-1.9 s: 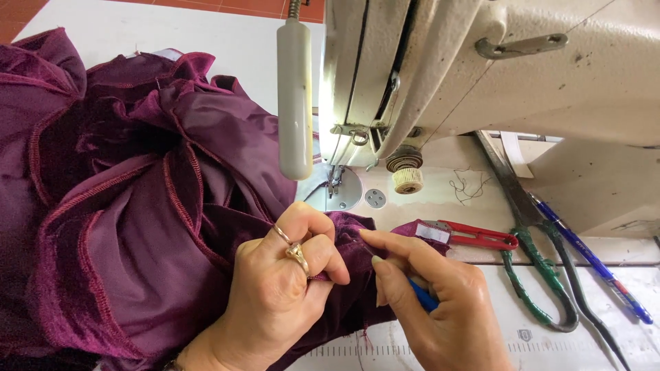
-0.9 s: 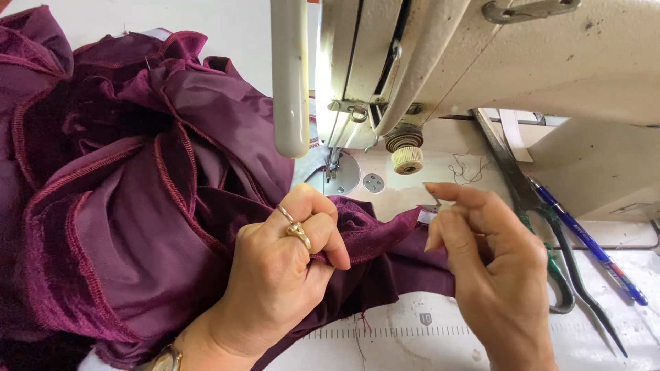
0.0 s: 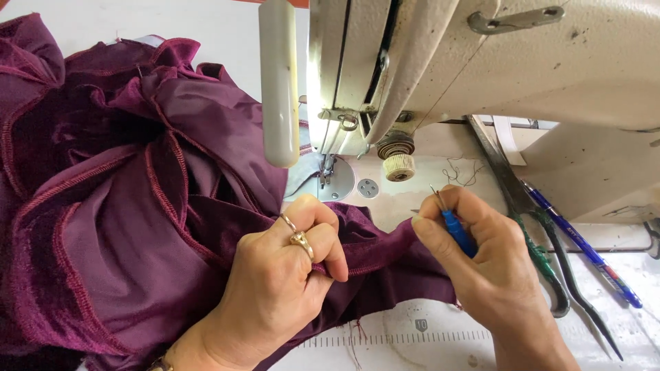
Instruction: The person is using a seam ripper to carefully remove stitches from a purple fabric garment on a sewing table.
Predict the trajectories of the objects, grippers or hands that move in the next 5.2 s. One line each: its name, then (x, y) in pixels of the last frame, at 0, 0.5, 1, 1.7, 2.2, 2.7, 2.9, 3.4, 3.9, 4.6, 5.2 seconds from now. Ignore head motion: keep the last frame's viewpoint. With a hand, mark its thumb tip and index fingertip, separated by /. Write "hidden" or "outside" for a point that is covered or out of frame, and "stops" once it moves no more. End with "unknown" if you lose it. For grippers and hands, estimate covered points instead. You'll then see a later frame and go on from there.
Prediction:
blue seam ripper: (455, 228) (439, 224) (413, 215) (417, 236) (403, 231) (400, 279) (401, 278) (402, 279) (399, 278) (363, 242) (361, 241)
left hand: (308, 255)/(329, 270) (350, 252)/(352, 232) (328, 247)/(350, 268) (345, 235)/(342, 221) (319, 226)/(334, 244) (325, 229)/(338, 246) (327, 230)/(341, 245) (328, 229)/(339, 246) (334, 231)/(341, 246) (343, 241)/(352, 251) (347, 250)/(357, 258)
right hand: (418, 220)/(432, 241) (404, 221)/(411, 235) (373, 211)/(386, 230) (373, 240)/(383, 251) (395, 232)/(366, 194) (367, 256)/(350, 221) (365, 254)/(347, 222) (366, 255)/(348, 223) (365, 251)/(346, 225) (366, 240)/(340, 228) (367, 236)/(354, 254)

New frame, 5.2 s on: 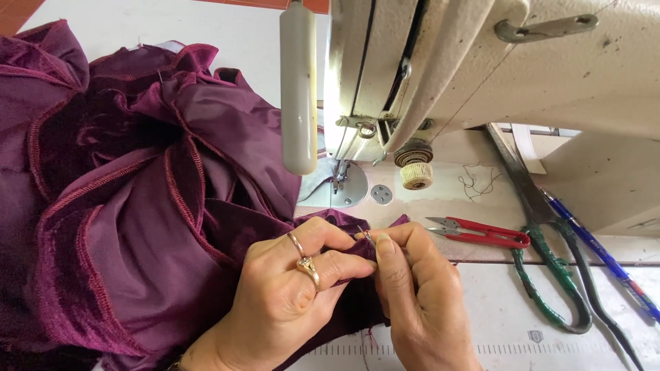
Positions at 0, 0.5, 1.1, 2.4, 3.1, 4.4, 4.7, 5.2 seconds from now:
purple velvet garment: (175, 202) (176, 202) (175, 202) (181, 201) (217, 189) (209, 193) (208, 194) (198, 195)
blue seam ripper: (375, 247) (375, 246) (424, 221) (466, 239) (531, 175) (507, 178) (525, 174) (528, 183)
left hand: (361, 256)/(371, 265) (364, 249)/(356, 258) (359, 266)/(371, 278) (354, 264)/(360, 280) (346, 263)/(362, 273) (356, 275)/(371, 247) (354, 275)/(370, 246) (357, 258)/(365, 239)
right hand: (381, 242)/(368, 260) (384, 245)/(359, 235) (430, 224)/(403, 235) (412, 246)/(426, 254) (491, 179)/(493, 180) (490, 180)/(486, 181) (503, 176)/(490, 176) (500, 176)/(493, 181)

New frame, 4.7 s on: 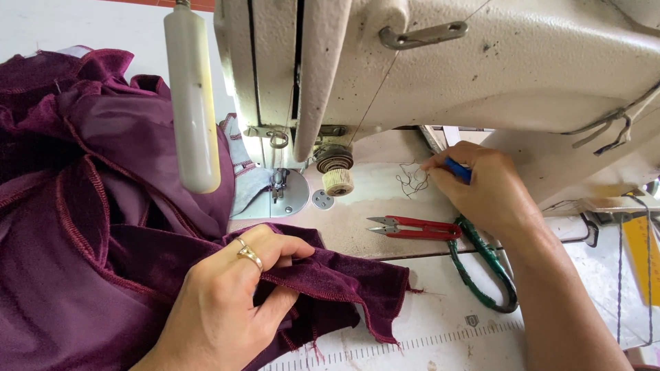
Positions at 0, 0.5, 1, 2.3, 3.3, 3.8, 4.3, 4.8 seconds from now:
purple velvet garment: (119, 216) (105, 220) (104, 220) (66, 230) (70, 229) stops
blue seam ripper: (455, 168) (459, 176) (478, 189) (415, 219) (353, 281) (357, 282) (353, 279) (350, 277)
left hand: (298, 285)/(309, 254) (298, 268)/(304, 247) (297, 265)/(302, 250) (295, 250)/(319, 242) (286, 248)/(310, 238) (283, 242)/(281, 275) (284, 241)/(258, 282) (282, 240)/(261, 281)
right hand: (436, 171)/(426, 172) (434, 171)/(429, 176) (460, 186)/(466, 208) (385, 204)/(374, 193) (315, 264)/(300, 246) stops

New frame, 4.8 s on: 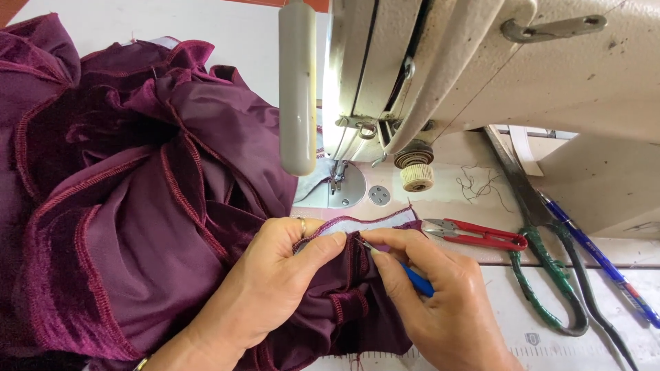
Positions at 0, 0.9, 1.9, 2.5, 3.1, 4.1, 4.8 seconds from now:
blue seam ripper: (412, 277) (410, 280) (426, 232) (421, 242) (428, 252) (454, 228) (455, 234)
left hand: (345, 233)/(324, 270) (338, 227)/(294, 257) (339, 227)/(294, 254) (344, 226)/(299, 256) (354, 243)/(358, 262) (375, 262)/(386, 260) (397, 272)/(391, 280)
right hand: (377, 257)/(364, 240) (376, 260)/(363, 240) (423, 235)/(402, 211) (369, 237)/(371, 241) (393, 245)/(399, 253) (419, 222)/(422, 241) (416, 226)/(421, 245)

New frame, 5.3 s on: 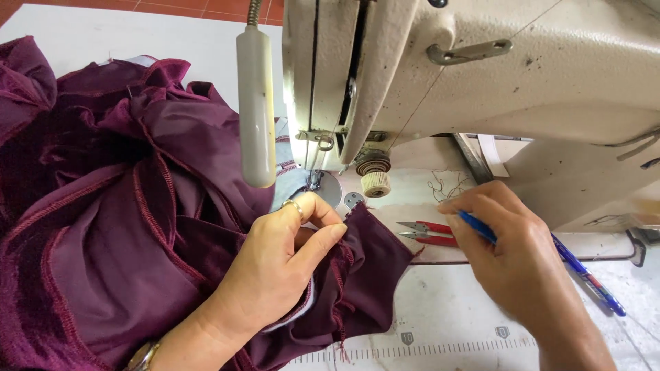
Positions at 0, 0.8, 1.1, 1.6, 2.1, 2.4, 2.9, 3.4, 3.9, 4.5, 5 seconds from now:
purple velvet garment: (150, 216) (140, 216) (137, 217) (136, 216) (139, 214) (140, 216) (140, 213) (172, 204) (164, 205) (145, 218) (141, 217)
blue seam ripper: (475, 225) (461, 267) (433, 259) (409, 249) (471, 264) (465, 258) (403, 261) (482, 195) (500, 203) (461, 241) (453, 245)
red thread snips: (435, 233) (437, 263) (405, 255) (386, 254) (436, 266) (469, 268) stops
left hand: (340, 225)/(332, 242) (339, 219)/(335, 230) (342, 222)/(342, 228) (343, 225)/(341, 228) (353, 238)/(340, 247) (357, 250)/(347, 250) (353, 250)/(350, 248) (353, 254)/(344, 252) (372, 304)/(356, 249) (339, 285)/(350, 261) (345, 269)/(356, 217)
right hand: (456, 222)/(439, 217) (416, 268)/(403, 258) (387, 263)/(361, 238) (354, 255)/(354, 250) (443, 252)/(438, 253) (427, 239)/(417, 234) (365, 246)/(365, 251) (462, 202)/(458, 211) (452, 202)/(444, 199) (399, 256)/(393, 254) (397, 278)/(383, 231)

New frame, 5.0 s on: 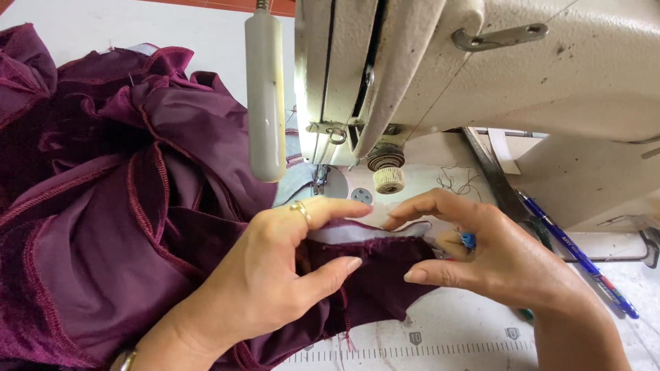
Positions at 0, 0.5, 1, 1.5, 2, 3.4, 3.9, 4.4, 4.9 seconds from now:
blue seam ripper: (467, 240) (440, 234) (428, 277) (420, 284) (422, 288) (422, 290) (414, 270) (417, 253) (416, 269)
left hand: (358, 262)/(369, 209) (329, 224)/(330, 243) (337, 235)/(347, 239) (326, 241)/(315, 281) (333, 260)/(329, 282) (335, 264)/(332, 284) (337, 259)/(347, 261) (322, 226)/(318, 247) (333, 227)/(344, 238)
right hand: (409, 272)/(394, 225) (390, 245)/(392, 231) (384, 257)/(365, 231) (379, 260)/(361, 238) (381, 265)/(364, 242) (380, 263)/(368, 247) (365, 282)/(368, 236) (385, 244)/(378, 232) (390, 248)/(366, 244)

